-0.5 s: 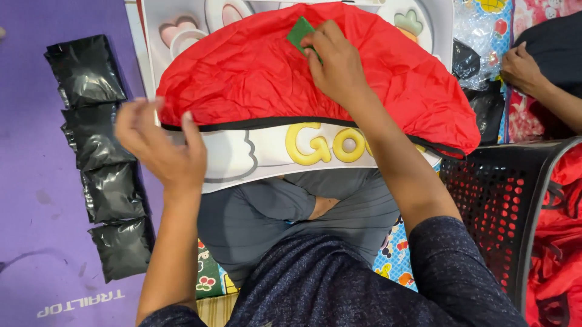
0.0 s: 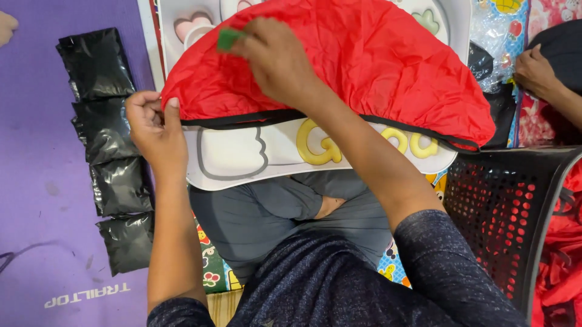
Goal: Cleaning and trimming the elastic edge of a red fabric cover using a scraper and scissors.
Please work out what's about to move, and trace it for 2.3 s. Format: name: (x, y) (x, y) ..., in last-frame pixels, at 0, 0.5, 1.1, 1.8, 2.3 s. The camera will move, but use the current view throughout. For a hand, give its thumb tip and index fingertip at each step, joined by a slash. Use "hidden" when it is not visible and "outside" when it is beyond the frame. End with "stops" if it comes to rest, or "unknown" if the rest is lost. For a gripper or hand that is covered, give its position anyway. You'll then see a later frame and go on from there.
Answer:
red fabric cover: (318, 65) (321, 73) (307, 70) (310, 70) (306, 72)
green scraper: (231, 40) (306, 57) (343, 83) (354, 33) hidden
left hand: (172, 102)/(158, 97) (190, 114)/(177, 93) (258, 119)/(258, 101) (322, 119)/(323, 85) (313, 123)/(312, 89)
right hand: (246, 50)/(233, 45) (318, 70)/(307, 64) (337, 100)/(338, 92) (361, 57)/(350, 55) unknown

